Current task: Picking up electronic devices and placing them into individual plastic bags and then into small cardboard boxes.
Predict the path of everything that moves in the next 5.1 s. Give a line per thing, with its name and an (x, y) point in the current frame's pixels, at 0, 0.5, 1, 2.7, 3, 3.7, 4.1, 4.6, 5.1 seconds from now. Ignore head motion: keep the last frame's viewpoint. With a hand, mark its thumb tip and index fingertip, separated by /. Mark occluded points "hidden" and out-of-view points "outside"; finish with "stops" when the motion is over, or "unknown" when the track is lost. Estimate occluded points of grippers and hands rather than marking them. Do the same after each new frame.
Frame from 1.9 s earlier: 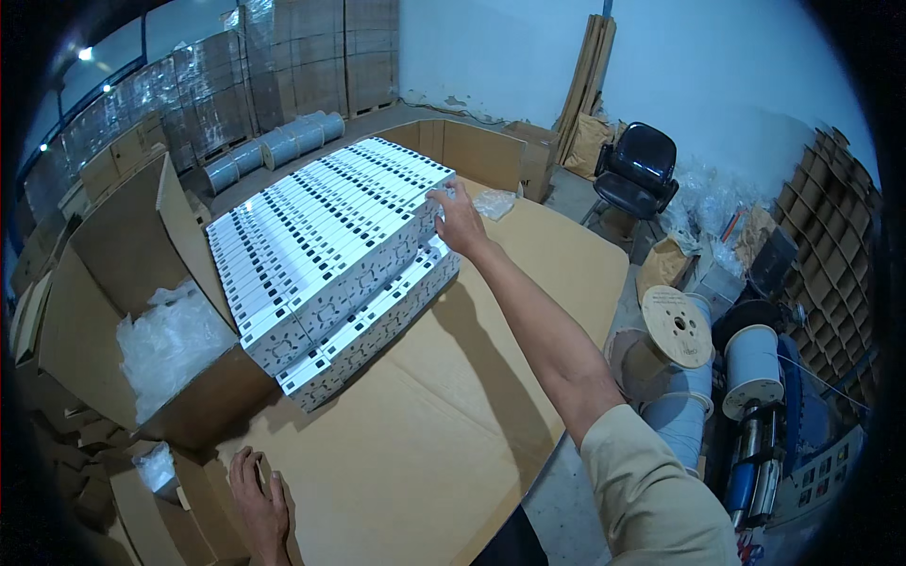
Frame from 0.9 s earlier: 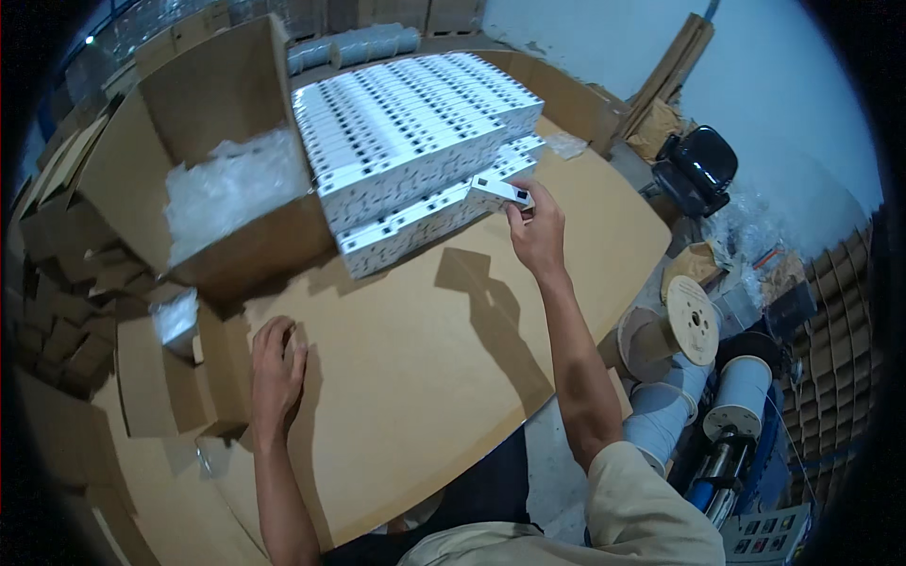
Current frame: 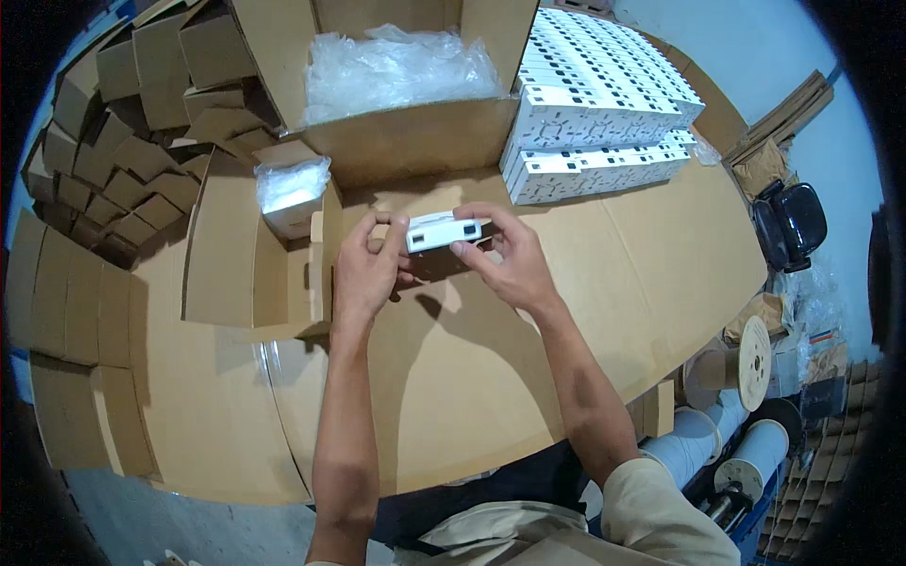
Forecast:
clear plastic bag: hidden hidden hidden hidden hidden outside (480, 153) (459, 337) (451, 336)
left hand: (401, 217)/(400, 226) (414, 250)/(404, 226) (411, 262)/(403, 238) (407, 53)/(405, 44) (409, 61)/(406, 57) outside (401, 98)/(398, 80) (427, 296)/(426, 284) (427, 295)/(417, 299)
right hand: (461, 246)/(460, 228) (465, 245)/(476, 211) (468, 252)/(469, 217) (481, 262)/(481, 243) (480, 261)/(480, 246) (476, 263)/(476, 239) (502, 244)/(493, 239) (466, 318)/(458, 286) (497, 267)/(491, 260)

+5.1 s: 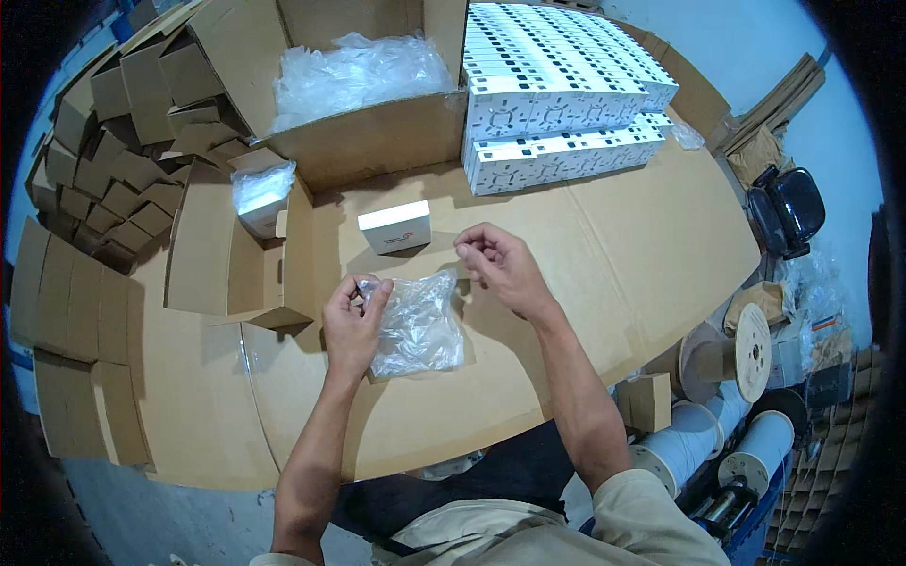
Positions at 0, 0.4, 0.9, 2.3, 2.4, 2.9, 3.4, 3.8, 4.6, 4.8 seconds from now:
clear plastic bag: (415, 324) (417, 323) (412, 309) (445, 280) (442, 284) (418, 306) (413, 296) (401, 290) (410, 309) (414, 311)
left hand: (390, 284)/(382, 288) (374, 279)/(374, 282) (362, 276)/(354, 270) (434, 344)/(423, 313) (424, 339)/(421, 314) (402, 316)/(377, 299) (376, 284)/(383, 279) (363, 281)/(375, 281) (353, 275)/(370, 280) (364, 277)/(375, 279)
right hand: (458, 255)/(453, 248) (419, 285)/(428, 254) (443, 256)/(448, 231) (468, 257)/(475, 221) (464, 263)/(470, 229) (437, 294)/(438, 280) (437, 262)/(433, 269) (435, 263)/(431, 267) (429, 271)/(422, 280) (433, 263)/(423, 271)

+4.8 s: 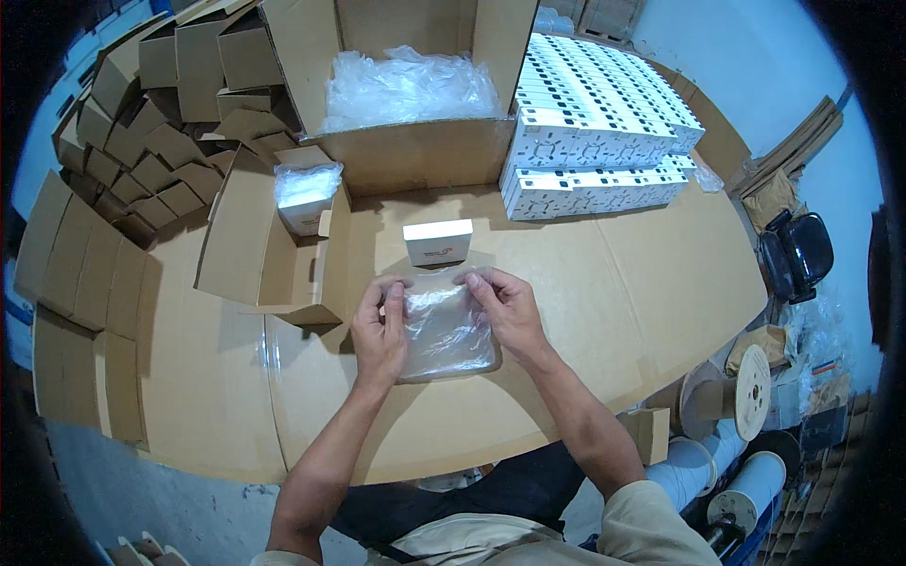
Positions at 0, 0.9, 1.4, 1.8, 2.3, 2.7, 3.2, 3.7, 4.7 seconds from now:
clear plastic bag: (443, 324) (450, 320) (442, 316) (442, 325) (435, 322) (433, 320) (437, 306) stops
left hand: (400, 285)/(408, 289) (448, 323)/(430, 301) (438, 315)/(419, 293) (446, 317)/(428, 300) (455, 336)/(429, 297) (452, 335)/(425, 290) (447, 332)/(419, 290) stops
right hand: (466, 280)/(455, 286) (476, 293)/(480, 273) (475, 306)/(478, 296) (454, 315)/(454, 298) (433, 311)/(429, 299) (427, 300)/(426, 287) (478, 240)/(474, 214) (466, 244)/(467, 221) (485, 241)/(492, 232)

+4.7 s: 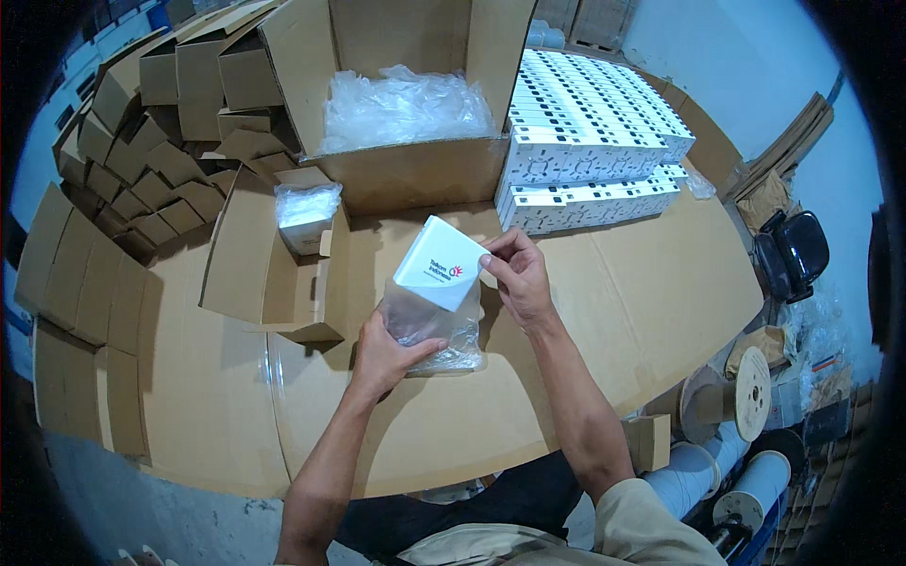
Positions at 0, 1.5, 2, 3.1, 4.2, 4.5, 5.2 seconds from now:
white square electronic device: (440, 263) (428, 318) (431, 318) (431, 302) (430, 298) (430, 297) (437, 296)
clear plastic bag: (435, 324) (428, 316) (431, 310) (431, 298) (430, 293) (429, 294) (437, 295)
left hand: (443, 343)/(414, 302) (406, 297)/(407, 295) (398, 277)/(409, 275) (418, 294)/(421, 291) (405, 274)/(392, 271) (404, 276)/(386, 271) (430, 299)/(424, 277)
right hand: (482, 258)/(489, 248) (447, 286)/(441, 284) (454, 268)/(443, 270) (454, 293)/(447, 285) (454, 296)/(441, 277) stops

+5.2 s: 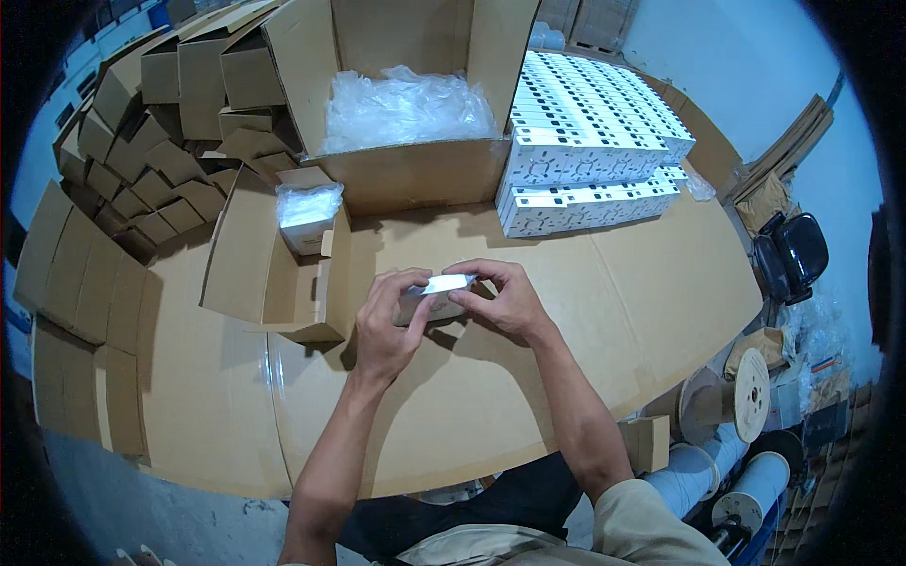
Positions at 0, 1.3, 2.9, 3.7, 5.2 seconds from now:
white square electronic device: (437, 297) (388, 217) (309, 237) (301, 239) (301, 239)
clear plastic bag: (437, 296) (386, 215) (309, 232) (301, 236) (301, 236)
left hand: (430, 300)/(425, 278) (421, 397)/(392, 354) unknown
right hand: (455, 296)/(446, 276) (425, 233)/(424, 212) (331, 234)/(329, 228) (487, 253)/(485, 238) (682, 170)/(684, 152)

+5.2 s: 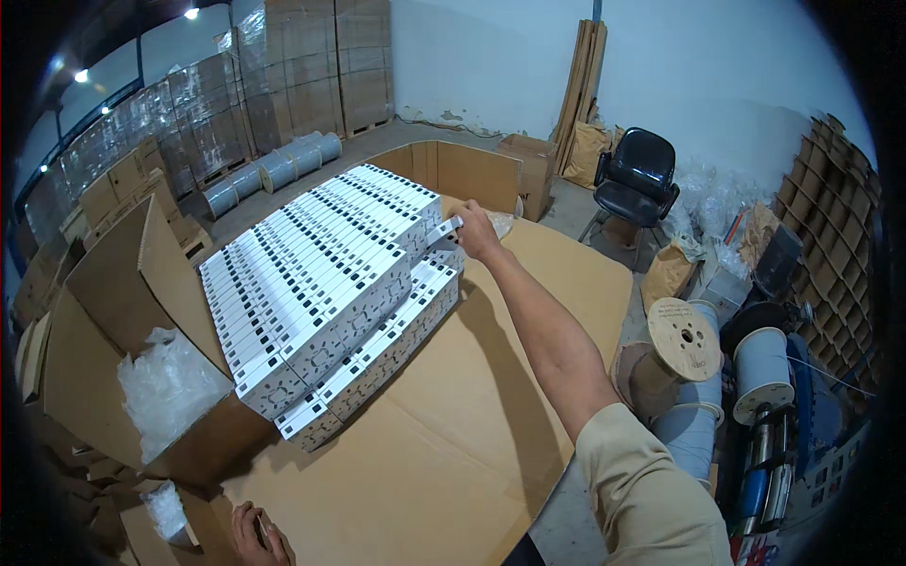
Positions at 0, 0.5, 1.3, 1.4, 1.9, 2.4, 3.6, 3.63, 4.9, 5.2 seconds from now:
white square electronic device: (444, 231) (460, 261) (280, 503) (270, 513) (255, 506) (271, 509) (264, 519) stops
clear plastic bag: hidden hidden hidden hidden hidden hidden hidden hidden (127, 331) (201, 475)
left hand: (267, 525)/(256, 511) (270, 527)/(258, 511) (254, 518)/(261, 509) (247, 516)/(259, 511) (253, 518)/(245, 504) (270, 524)/(256, 508) (165, 402)/(160, 395) (164, 391)/(160, 383) (117, 340)/(123, 335) (189, 480)/(180, 464)
right hand: (460, 230)/(451, 212) (473, 267)/(471, 248) (308, 494)/(294, 478) (298, 506)/(282, 490) (292, 505)/(284, 493) (305, 503)/(291, 480) (329, 491)/(311, 476) (330, 491)/(311, 477) (327, 489)/(312, 477) (326, 480)/(319, 473)

